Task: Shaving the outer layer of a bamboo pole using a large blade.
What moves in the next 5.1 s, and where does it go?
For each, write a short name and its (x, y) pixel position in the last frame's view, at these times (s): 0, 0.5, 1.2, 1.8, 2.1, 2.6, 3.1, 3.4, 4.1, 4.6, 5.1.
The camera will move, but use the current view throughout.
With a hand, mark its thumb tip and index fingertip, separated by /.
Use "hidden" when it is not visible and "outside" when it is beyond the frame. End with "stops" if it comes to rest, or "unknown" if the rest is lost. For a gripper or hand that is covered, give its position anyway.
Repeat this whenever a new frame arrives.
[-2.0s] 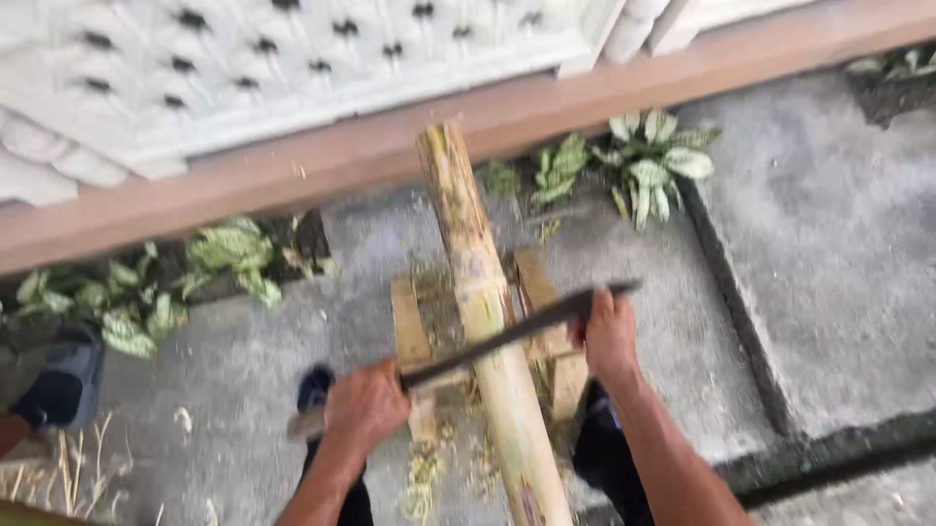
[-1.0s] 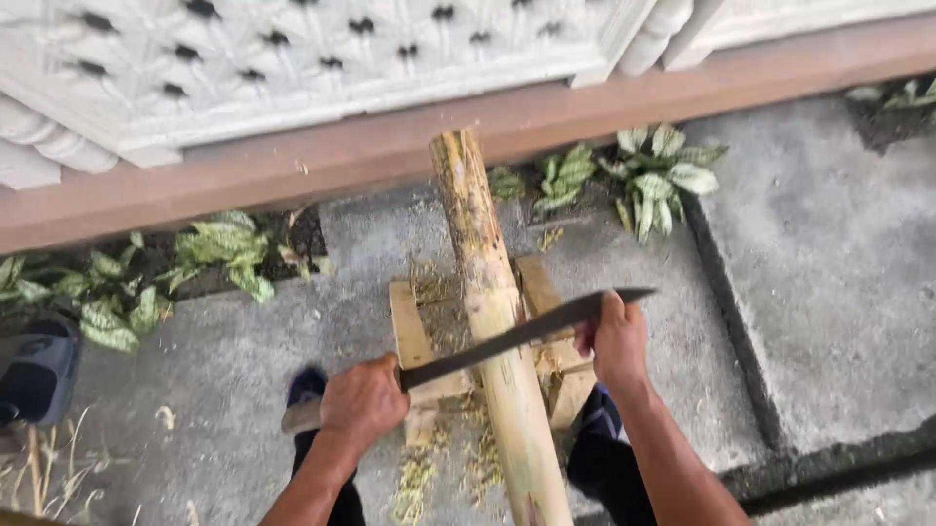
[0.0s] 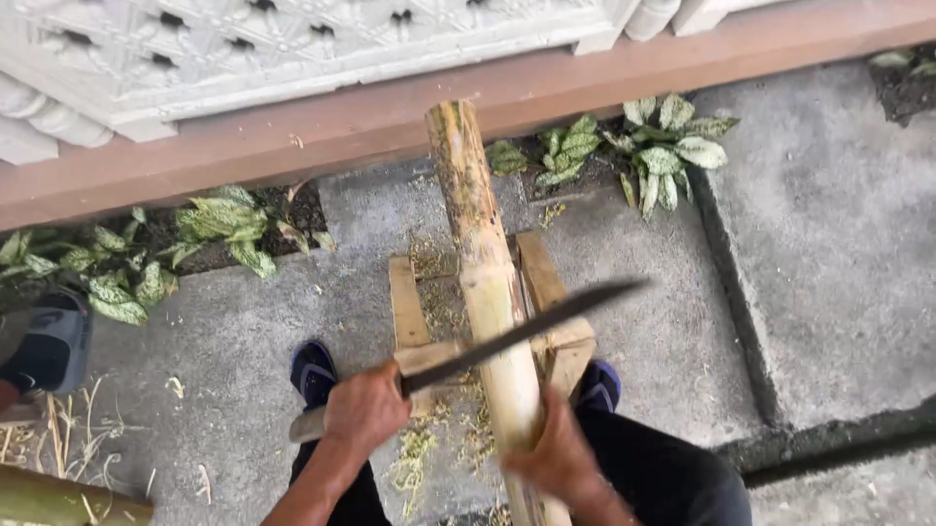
long machete with wooden handle: (477, 355) (466, 354) (499, 393) (474, 367) (474, 346) (473, 321) (484, 346) (479, 315) (479, 323) (474, 280) (478, 282)
left hand: (402, 383)/(388, 376) (394, 381)/(380, 376) (421, 426)/(407, 417) (396, 390)/(391, 390) (398, 374)/(392, 362) (420, 353)/(385, 342) (401, 373)/(395, 355) (401, 338)/(392, 341) (413, 342)/(405, 338) (413, 303)/(401, 303) (416, 308)/(405, 307)
right hand: (496, 448)/(546, 378) (502, 468)/(545, 405) (569, 397)/(572, 377) (630, 302)/(613, 302) (626, 276)/(609, 301) (622, 251)/(606, 268) (633, 277)/(619, 289) (621, 250)/(602, 256) (621, 264)/(604, 272) (607, 243)/(600, 259) (628, 224)/(612, 240)

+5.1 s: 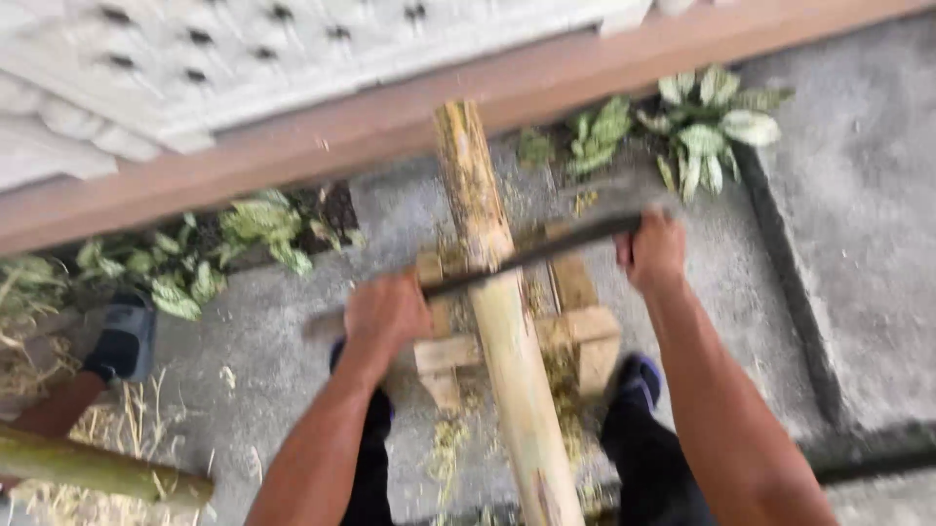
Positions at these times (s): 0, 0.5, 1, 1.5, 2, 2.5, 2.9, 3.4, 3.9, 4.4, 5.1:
long machete with wooden handle: (486, 273) (482, 300) (471, 319) (464, 280) (467, 330) (471, 369) (479, 338) (493, 306) (492, 335) (489, 357) (491, 360)
pale shaved bamboo pole: (502, 319) (502, 319) (502, 319) (494, 313) (494, 314) (497, 346) stops
left hand: (421, 300)/(410, 298) (415, 335)/(400, 330) (395, 331)/(389, 328) (401, 312)/(386, 313) (404, 394)/(392, 382) (409, 401)/(394, 389) (418, 349)/(399, 353) (420, 338)/(409, 338) (423, 346)/(407, 342) (417, 374)/(403, 376) (416, 371)/(408, 370)
right hand: (649, 210)/(631, 227) (643, 223)/(611, 238) (629, 239)/(606, 256) (506, 425)/(540, 369) (490, 445)/(559, 398) (619, 302)/(607, 315) (630, 286)/(602, 309) (641, 255)/(617, 270) (640, 269)/(616, 285) (639, 300)/(609, 317) (641, 309)/(612, 325)

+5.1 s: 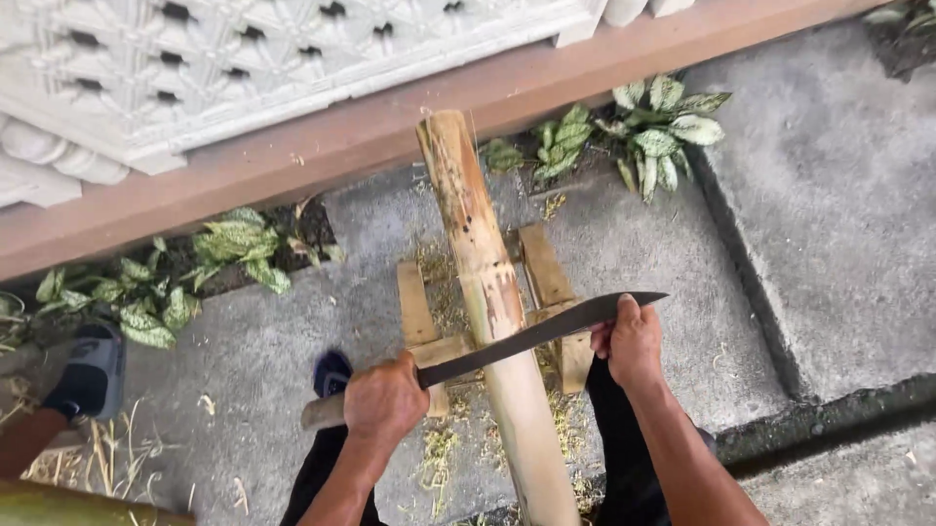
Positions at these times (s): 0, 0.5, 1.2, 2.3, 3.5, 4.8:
long machete with wooden handle: (488, 354) (488, 337) (480, 337) (465, 307) (463, 302) (466, 371)
left hand: (415, 371)/(406, 371) (427, 360)/(405, 363) (411, 366)/(398, 355) (394, 350)/(383, 345) (394, 342)/(388, 332) (402, 412)/(390, 393)
right hand: (627, 295)/(601, 312) (626, 277)/(604, 290) (618, 276)/(594, 296) (594, 235)/(576, 259) (580, 229)/(563, 256) (579, 300)/(561, 318)

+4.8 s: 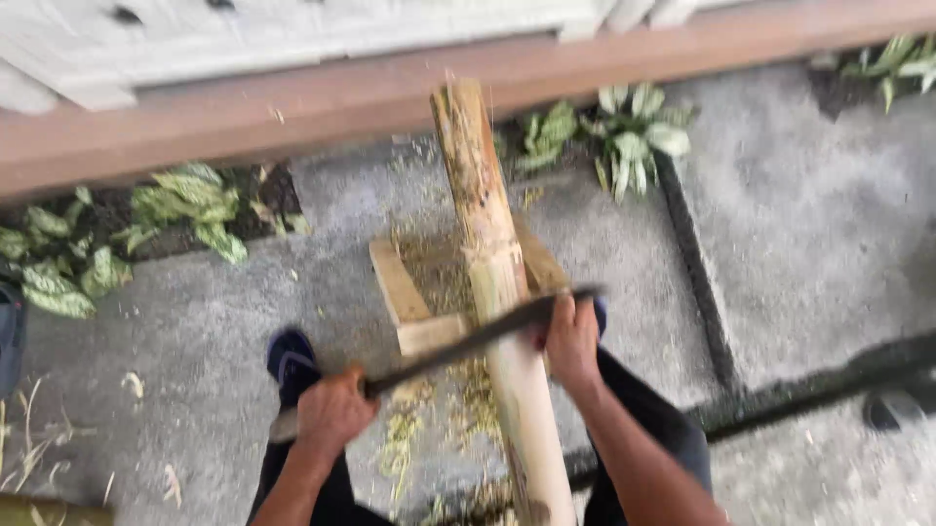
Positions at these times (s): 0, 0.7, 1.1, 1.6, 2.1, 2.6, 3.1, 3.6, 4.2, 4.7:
long machete with wooden handle: (446, 355) (435, 273) (441, 302) (444, 307) (437, 291) (443, 351) (442, 359) (451, 369) (460, 325) (453, 325)
left hand: (374, 397)/(360, 378) (369, 326)/(353, 313) (366, 341)/(353, 334) (367, 349)/(362, 332) (382, 328)/(361, 326) (352, 356)/(345, 351) (368, 390)/(356, 381) (377, 394)/(368, 381) (390, 353)/(373, 347) (387, 363)/(371, 357)
right hand: (562, 288)/(543, 305) (546, 217)/(528, 248) (570, 244)/(550, 264) (567, 228)/(551, 254) (577, 321)/(555, 325) (495, 450)/(555, 389) (497, 440)/(544, 376) (593, 303)/(577, 318) (595, 257)/(573, 276) (573, 250)/(560, 264)

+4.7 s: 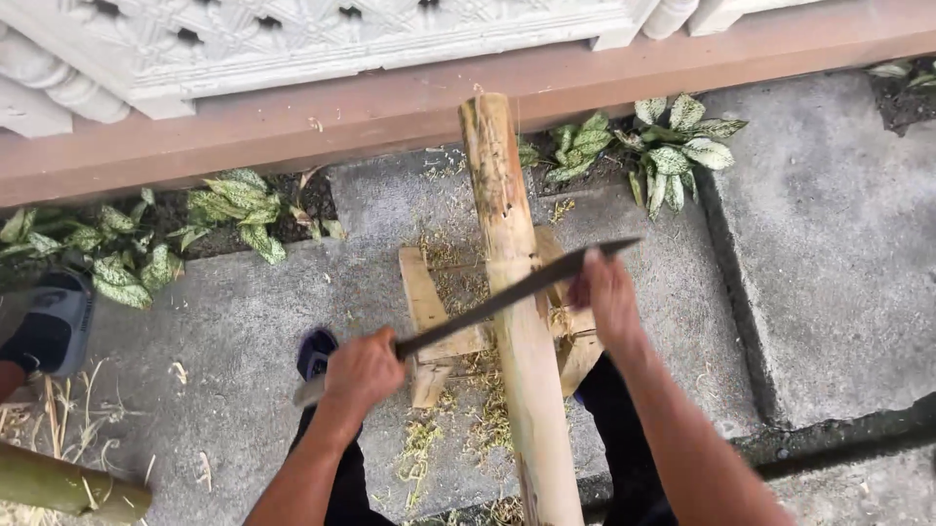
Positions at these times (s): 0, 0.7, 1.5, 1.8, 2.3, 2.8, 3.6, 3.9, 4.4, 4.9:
long machete with wooden handle: (468, 319) (480, 356) (485, 345) (482, 370) (478, 287) (485, 300) (452, 233) (448, 301) (437, 313) (425, 328)
pale shaved bamboo pole: (519, 313) (526, 305) (507, 281) (507, 281) (507, 281) (507, 281) (507, 281) (520, 296) (533, 323) (553, 347)
left hand: (403, 351)/(387, 344) (408, 383)/(399, 373) (429, 391)/(410, 370) (410, 410)/(396, 395) (397, 305)/(388, 311) (409, 330)/(397, 322) (399, 300)/(384, 305) (439, 421)/(418, 405) (470, 436)/(456, 438) (477, 426)/(465, 428)
right hand: (593, 249)/(580, 263) (511, 405)/(542, 365) (611, 283)/(588, 301) (615, 290)/(610, 315) (612, 270)/(612, 272) (628, 238)/(617, 273) (546, 274)/(551, 275) (532, 413)/(528, 373) (515, 406)/(555, 367) (599, 488)/(598, 429)

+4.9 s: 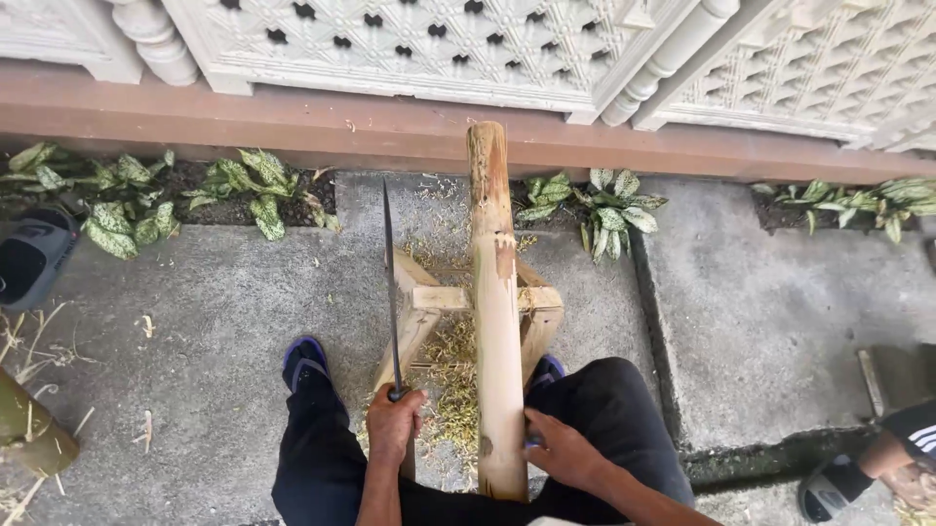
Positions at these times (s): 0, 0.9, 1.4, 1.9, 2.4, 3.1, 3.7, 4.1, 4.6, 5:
long machete with wooden handle: (392, 300) (440, 308) (419, 316) (452, 327) (438, 336) (439, 320) (441, 277) (441, 284) (429, 324) (433, 267)
pale shaved bamboo pole: (497, 310) (474, 293) stops
left hand: (425, 391)/(413, 395) (439, 375)/(439, 389) (423, 405)/(403, 417) (403, 369)/(381, 372) (386, 362)/(362, 354) (386, 324)/(368, 326) (397, 291)/(374, 282) (387, 295)/(371, 293) (384, 334)/(361, 340) (385, 269)/(364, 274)
right hand: (526, 454)/(529, 408) (716, 464)/(727, 440) (609, 396)/(613, 377) (522, 295)/(531, 261) (509, 327)/(518, 295) (515, 315)/(525, 289) (511, 282)/(522, 261) (509, 274)/(521, 251) (509, 321)/(521, 294) (512, 261)/(525, 242)

